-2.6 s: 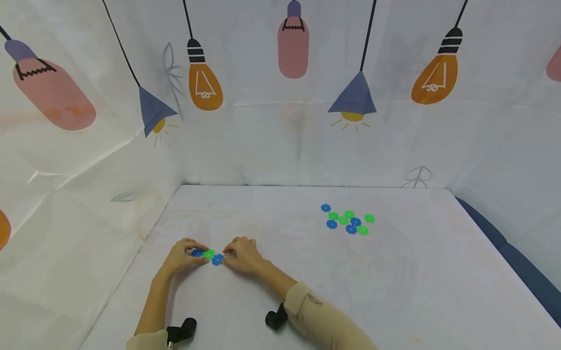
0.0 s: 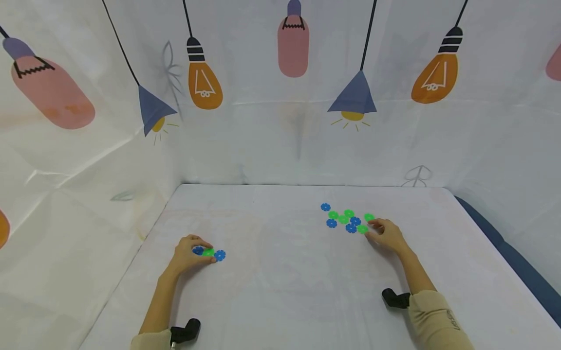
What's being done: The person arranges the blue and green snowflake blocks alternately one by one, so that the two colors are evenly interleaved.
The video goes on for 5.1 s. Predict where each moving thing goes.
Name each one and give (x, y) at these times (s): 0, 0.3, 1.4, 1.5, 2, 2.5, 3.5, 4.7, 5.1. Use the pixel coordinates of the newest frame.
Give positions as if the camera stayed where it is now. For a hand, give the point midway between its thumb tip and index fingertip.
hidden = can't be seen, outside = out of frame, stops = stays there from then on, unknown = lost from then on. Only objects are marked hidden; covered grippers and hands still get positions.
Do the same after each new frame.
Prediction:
green snowflake block: (363, 229) (363, 229) (362, 229) (362, 229) (362, 229) (362, 229) (365, 233) (308, 226) (278, 232)
right hand: (372, 231) (371, 232) (371, 233) (371, 232) (372, 232) (369, 233) (372, 237) (313, 231) (280, 235)

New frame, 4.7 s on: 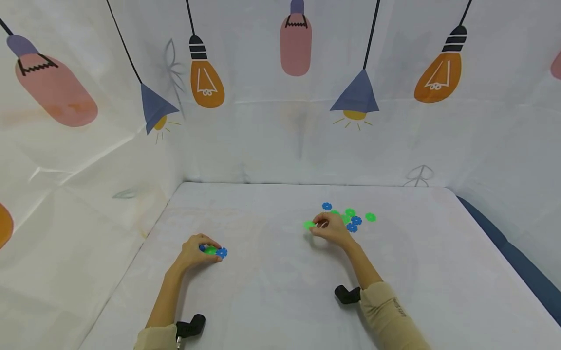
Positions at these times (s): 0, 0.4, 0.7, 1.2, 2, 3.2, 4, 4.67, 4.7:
green snowflake block: (309, 226) (279, 230) (259, 238) (237, 251) (228, 257) (232, 256) stops
right hand: (315, 230) (282, 234) (261, 242) (238, 254) (229, 261) (233, 260) (249, 247) (328, 226) (331, 226)

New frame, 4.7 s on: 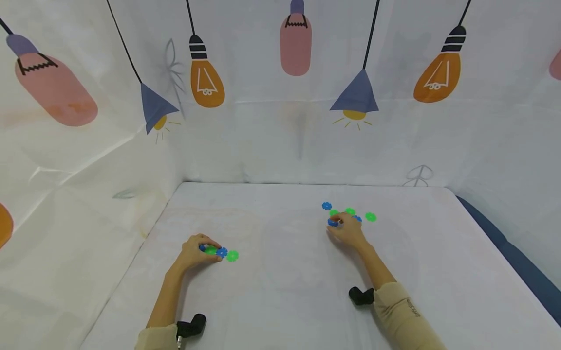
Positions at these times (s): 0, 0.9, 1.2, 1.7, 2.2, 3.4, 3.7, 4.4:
left hand: (218, 256) (218, 256) (218, 256) (218, 257) (218, 256) (219, 255) (225, 253) (220, 245)

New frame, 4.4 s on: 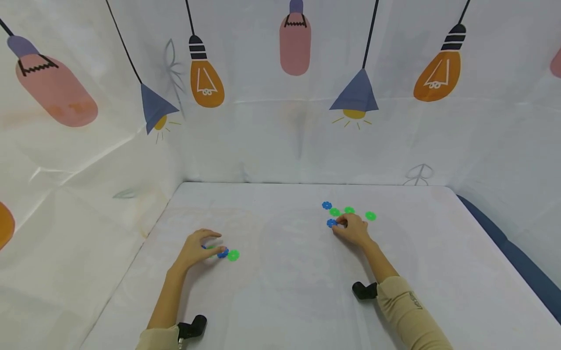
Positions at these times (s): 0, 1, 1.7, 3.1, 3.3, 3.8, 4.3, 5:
left hand: (220, 245) (190, 234) (196, 248) (208, 248) (220, 250) (233, 259) stops

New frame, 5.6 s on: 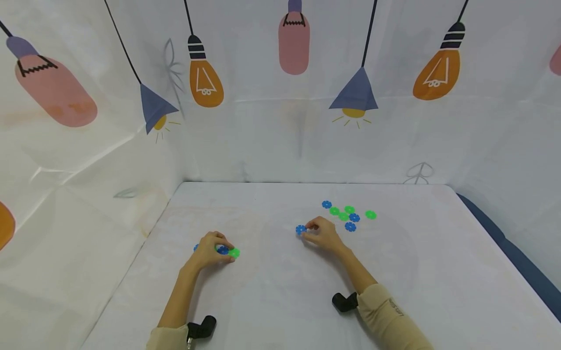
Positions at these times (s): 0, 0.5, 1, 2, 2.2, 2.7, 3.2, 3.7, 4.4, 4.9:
blue snowflake block: (301, 229) (271, 242) (253, 254) (244, 256) stops
right hand: (306, 235) (275, 246) (255, 257) (245, 261) (245, 260) (245, 261) (266, 247) (308, 228) (337, 213) (338, 214)

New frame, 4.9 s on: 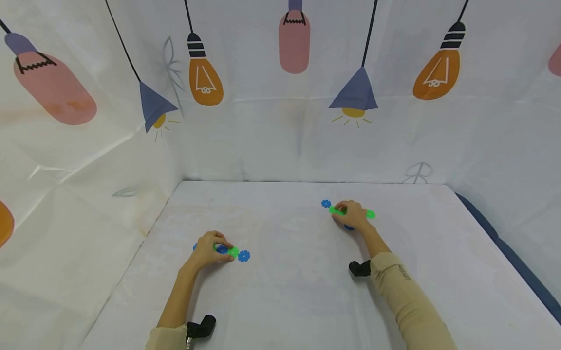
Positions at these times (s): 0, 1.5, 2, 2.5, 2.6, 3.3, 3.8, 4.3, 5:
green snowflake block: (334, 210) (327, 210) (327, 211) (327, 210) (327, 210) (327, 210) (323, 212) (292, 230) (260, 253)
left hand: (232, 256) (231, 256) (231, 256) (237, 254) (240, 254) (245, 260) stops
right hand: (338, 213) (331, 212) (332, 213) (331, 213) (331, 213) (331, 213) (326, 215) (294, 233) (261, 256)

